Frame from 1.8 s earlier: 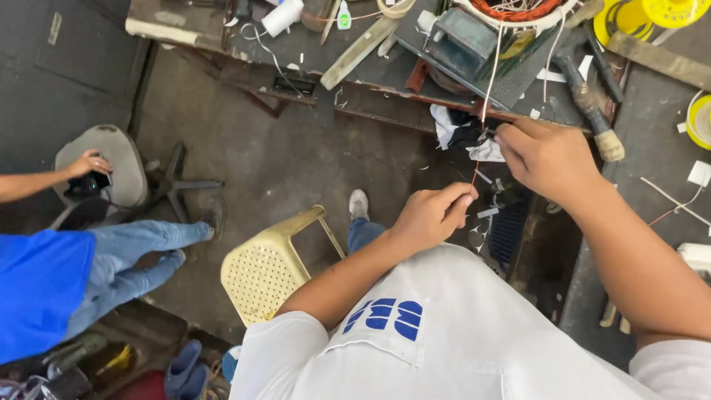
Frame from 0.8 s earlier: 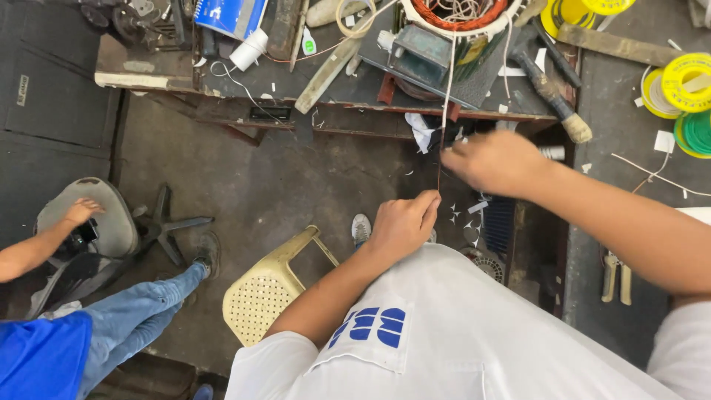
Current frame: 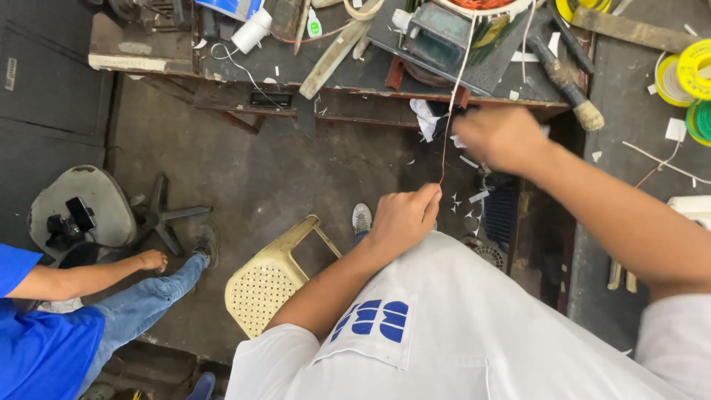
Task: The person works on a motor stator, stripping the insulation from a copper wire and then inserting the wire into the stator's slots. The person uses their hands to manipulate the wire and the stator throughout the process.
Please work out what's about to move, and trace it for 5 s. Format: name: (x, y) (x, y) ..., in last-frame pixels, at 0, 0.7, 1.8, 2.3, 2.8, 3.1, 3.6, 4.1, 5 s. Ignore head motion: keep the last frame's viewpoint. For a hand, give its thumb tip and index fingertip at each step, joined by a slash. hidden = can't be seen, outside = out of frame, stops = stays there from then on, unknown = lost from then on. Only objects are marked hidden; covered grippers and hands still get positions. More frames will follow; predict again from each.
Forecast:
utility knife: (505, 124) (470, 130) hidden (500, 129) (486, 164) (478, 107) (482, 111) (501, 118) (503, 121)
copper lead wire with white sleeve: (450, 109) (444, 109) (444, 109) (442, 107) (443, 105) (437, 89) (449, 81) (442, 96) (441, 98)
left hand: (437, 198)/(440, 195) (427, 201)/(430, 198) (426, 204)/(430, 203) (418, 204)/(422, 203) (417, 203)/(420, 202) (407, 202)/(418, 171) (354, 128)/(375, 97) (429, 175)/(420, 178) (424, 176)/(417, 176)
right hand: (462, 137)/(467, 135) (455, 117)/(457, 119) (442, 168)/(443, 163) (449, 139)/(452, 137) (442, 176)/(439, 170) (449, 86)/(438, 76) (461, 88)/(445, 80) (450, 113)/(448, 107) (449, 124)/(453, 124)

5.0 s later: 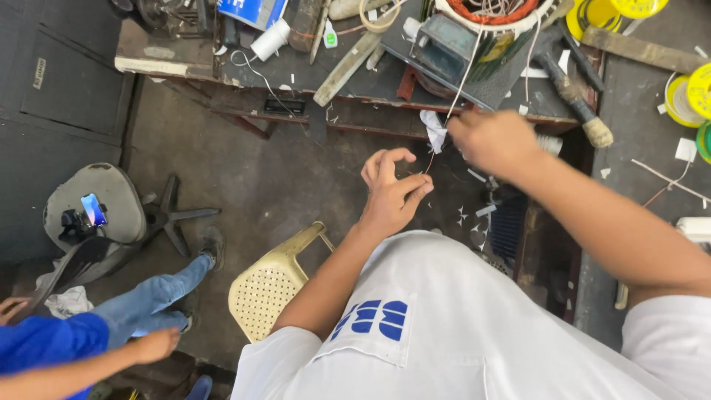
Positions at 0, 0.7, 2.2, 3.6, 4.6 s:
utility knife: (511, 136) (513, 156) hidden hidden hidden
copper lead wire with white sleeve: (451, 111) (451, 119) (443, 117) (436, 112) (435, 113)
left hand: (432, 186)/(425, 186) (429, 190)/(421, 191) (423, 188)/(422, 189) (396, 176)/(405, 181) (415, 190)/(412, 188)
right hand: (458, 137)/(462, 137) (448, 161)/(455, 164) (438, 175)/(441, 175) (436, 140)/(447, 142) (430, 175)/(434, 175)

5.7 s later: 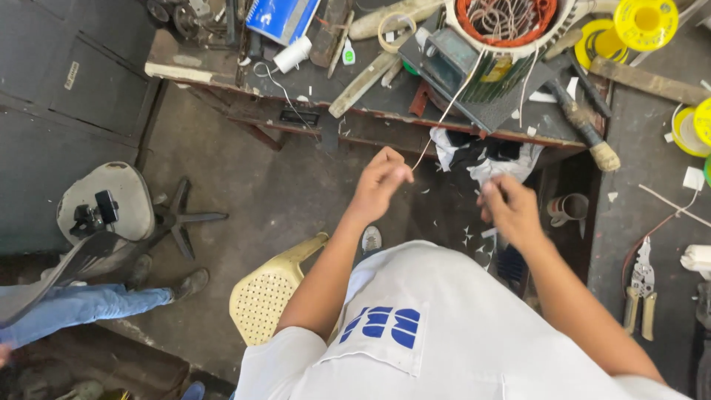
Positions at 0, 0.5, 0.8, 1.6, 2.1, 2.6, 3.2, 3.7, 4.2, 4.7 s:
utility knife: (491, 198) (497, 159) (497, 156) hidden hidden (499, 175) (508, 154) (504, 168) (477, 160) (485, 159)
copper lead wire with white sleeve: (444, 116) (441, 130) (441, 128) (434, 124) (429, 125) (434, 125) (436, 132) (440, 125) (422, 119) (422, 102)
left hand: (403, 169)/(412, 181) (422, 188)/(422, 194) (423, 191)/(422, 196) (422, 195)/(422, 199) (413, 193)/(413, 198) (426, 198)/(417, 197) (423, 198)/(415, 197) (424, 199)/(417, 197) (391, 174)/(384, 175) (354, 146)/(379, 154)
right hand: (486, 184)/(483, 195) (454, 162)/(461, 156) (455, 155)/(460, 150) (447, 136)/(449, 137) (439, 176)/(440, 176) (445, 181)/(451, 183) (464, 147)/(470, 147) (450, 179)/(459, 180) (466, 156)/(464, 164) (473, 152)/(474, 152)

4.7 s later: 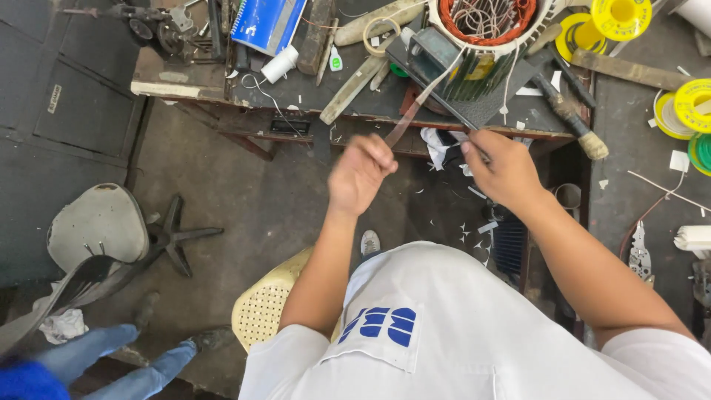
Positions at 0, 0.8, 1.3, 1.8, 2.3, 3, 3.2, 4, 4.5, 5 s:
motor stator with copper windings: (482, 39) (482, 39) (482, 39) (482, 39) (482, 39) (478, 19) (477, 15) (460, 19) stops
utility knife: (480, 153) hidden hidden hidden (454, 162) (551, 96) (540, 105) (469, 163) (418, 181) (399, 181)
copper lead wire with white sleeve: (420, 100) (435, 116) (432, 117) (432, 111) (426, 117) (368, 60) stops
dark square base plate: (480, 111) (480, 111) (480, 111) (480, 111) (480, 111) (474, 107) (461, 106) (453, 107) stops
left hand: (350, 149)/(375, 155) (412, 191)/(408, 194) (407, 193)/(404, 195) (398, 193)/(395, 193) (376, 198)/(381, 194) (438, 106)/(424, 61) (421, 93)/(405, 52) (385, 159)/(391, 163) (343, 164)/(351, 167) (346, 168)/(355, 170)
right hand: (467, 147)/(468, 147) (442, 156)/(449, 157) (443, 141)/(448, 137) (414, 177)/(418, 178) (421, 157)/(427, 164) (543, 69)/(553, 40) (526, 87)/(530, 58) (455, 149)/(457, 138) (415, 160)/(413, 161) (396, 158)/(392, 164)

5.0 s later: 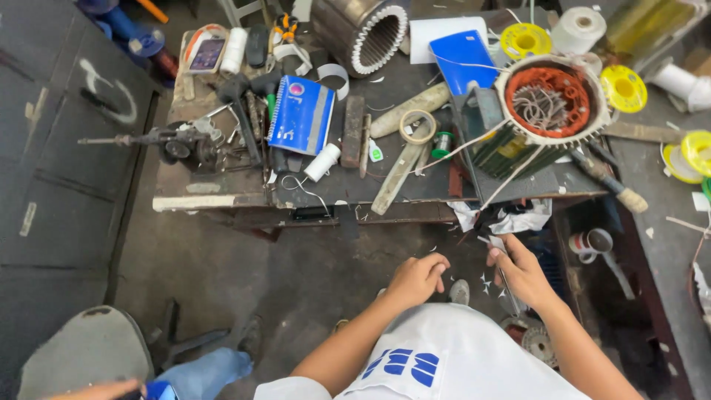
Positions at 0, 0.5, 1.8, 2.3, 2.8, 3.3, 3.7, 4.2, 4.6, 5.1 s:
utility knife: (503, 272) (496, 271) (506, 280) (509, 259) (521, 231) (563, 262) (563, 251) (546, 296) (561, 276) (541, 270)
copper lead wire with white sleeve: (487, 204) (499, 211) (498, 208) (516, 195) (495, 214) (501, 206) (499, 209) (497, 207) (495, 210) (491, 203)
left hand: (441, 266)/(449, 265) (471, 244)/(476, 242) (486, 230)/(493, 232) (468, 232)/(477, 239) (459, 270)/(464, 269) (475, 280)/(478, 281) (473, 286)/(479, 284) (455, 292)/(462, 284) (459, 300)/(451, 301) (458, 298)/(450, 304)
right hand: (494, 249)/(487, 253) (495, 255)/(488, 255) (498, 279)/(497, 279) (505, 263)/(497, 259) (514, 227)/(530, 237) (505, 257)/(512, 258) (511, 244)/(518, 246) (489, 292)/(494, 292) (497, 272)/(505, 279) (491, 262)/(498, 262)

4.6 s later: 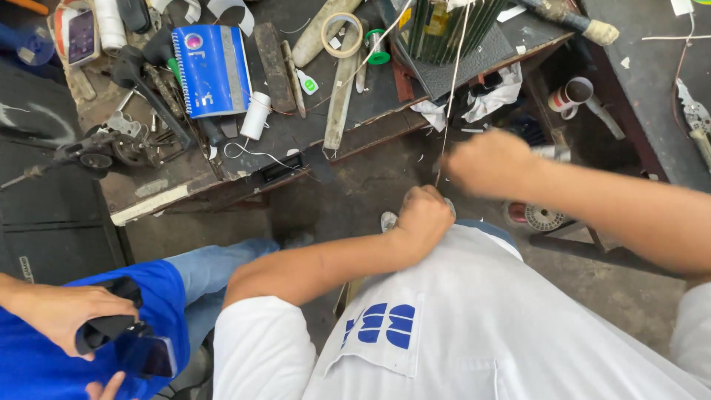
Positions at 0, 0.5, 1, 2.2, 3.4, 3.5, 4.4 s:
utility knife: (522, 153) (502, 153) hidden hidden (452, 117) (476, 118) (455, 159)
copper lead wire with white sleeve: (450, 102) (445, 95) (445, 97) (443, 91) (434, 99) (427, 88) (415, 96)
left hand: (433, 209)/(426, 213) (431, 208)/(425, 217) (422, 203)/(423, 198) (413, 201)/(420, 197) (380, 158)/(382, 157) (371, 151)/(379, 151) (355, 168)/(361, 173)
right hand: (457, 171)/(468, 175) (451, 163)/(458, 160) (452, 128)/(461, 127) (463, 112)/(462, 109) (460, 78)/(455, 78) (480, 90)/(473, 90) (401, 157)/(409, 158)

